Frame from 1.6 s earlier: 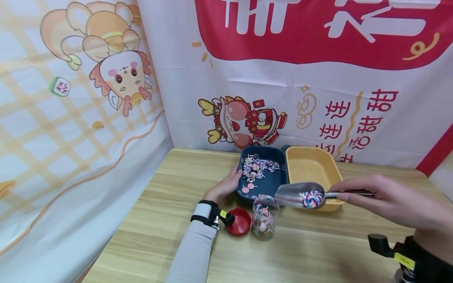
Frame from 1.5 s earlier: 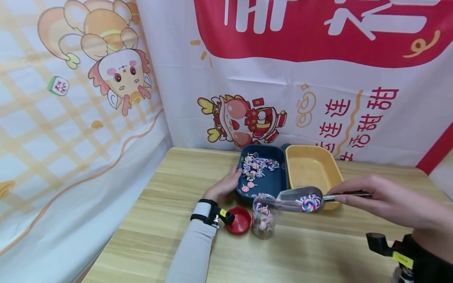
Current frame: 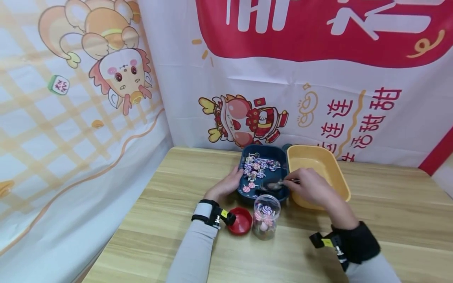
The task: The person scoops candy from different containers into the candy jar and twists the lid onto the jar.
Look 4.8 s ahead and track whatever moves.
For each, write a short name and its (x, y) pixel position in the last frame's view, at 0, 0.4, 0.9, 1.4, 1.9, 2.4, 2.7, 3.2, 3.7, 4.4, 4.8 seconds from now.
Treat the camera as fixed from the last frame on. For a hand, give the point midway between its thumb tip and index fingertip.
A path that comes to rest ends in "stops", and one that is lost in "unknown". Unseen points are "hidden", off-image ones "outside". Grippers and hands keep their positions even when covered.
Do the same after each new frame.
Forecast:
metal scoop: (273, 186) (257, 175) (257, 176) (260, 174) (269, 159) (290, 143) (303, 160) (306, 201) (307, 197) (276, 178) (263, 171)
colorful swirl candies: (258, 167) (258, 167) (258, 167) (252, 172) (257, 157) (287, 148) (304, 165) (295, 205) (265, 212) stops
right hand: (280, 183) (267, 180) (268, 179) (274, 177) (285, 165) (315, 156) (333, 168) (331, 196) (332, 194) (281, 177) (270, 178)

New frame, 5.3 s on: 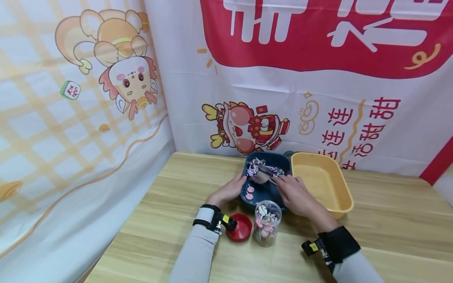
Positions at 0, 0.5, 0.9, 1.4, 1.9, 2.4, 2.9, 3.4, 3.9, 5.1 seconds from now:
metal scoop: (262, 175) (262, 189) (273, 191) (276, 192) (260, 195) (261, 189) (263, 187) (262, 186) (265, 183) (307, 208)
right hand: (270, 184) (273, 192) (284, 190) (282, 193) (268, 195) (271, 194) (274, 192) (273, 192) (278, 188) (325, 207)

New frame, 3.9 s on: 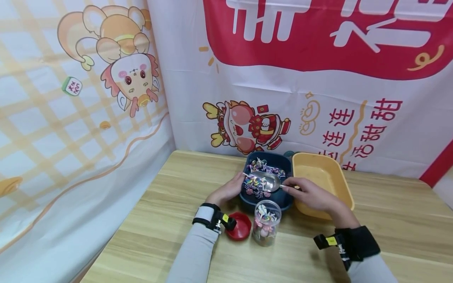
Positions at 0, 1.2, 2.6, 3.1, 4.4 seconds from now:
metal scoop: (265, 182) (308, 208) (298, 192) (280, 193) (261, 184)
right hand: (278, 188) (326, 208) (308, 194) (283, 195) (272, 187)

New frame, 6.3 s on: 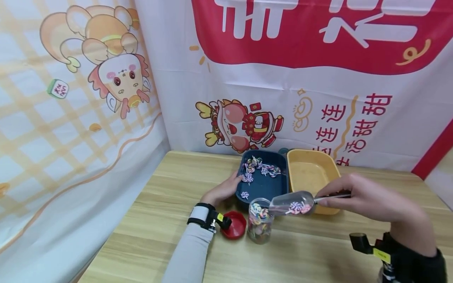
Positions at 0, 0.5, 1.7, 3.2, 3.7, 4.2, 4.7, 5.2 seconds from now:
metal scoop: (296, 204) (297, 203) (253, 180) (267, 161) (284, 156) (293, 199) (297, 198) (295, 187)
right hand: (313, 202) (313, 204) (263, 184) (283, 169) (308, 165) (317, 195) (319, 195) (317, 186)

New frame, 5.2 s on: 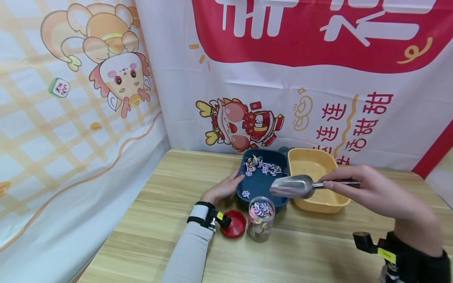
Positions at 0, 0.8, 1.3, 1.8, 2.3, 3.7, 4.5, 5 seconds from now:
metal scoop: (296, 187) (321, 223) (319, 236) (323, 244) stops
red jar lid: (234, 224) (234, 224) (234, 224) (234, 224) (234, 228) (266, 208) stops
left hand: (241, 170) (240, 171) (238, 171) (231, 225) (235, 225) (263, 202) (265, 205) (267, 204)
right hand: (317, 186) (335, 221) (337, 241) unknown

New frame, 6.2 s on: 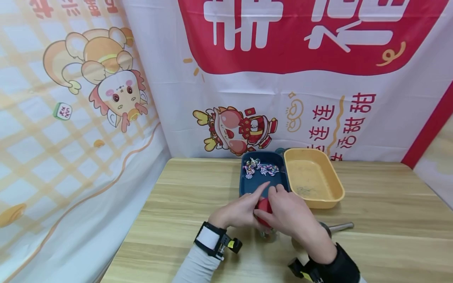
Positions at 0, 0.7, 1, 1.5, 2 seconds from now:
left hand: (268, 202) (271, 205) (271, 207) (274, 209) (277, 212)
right hand: (259, 205) (261, 214) (260, 214) (261, 213) (265, 215)

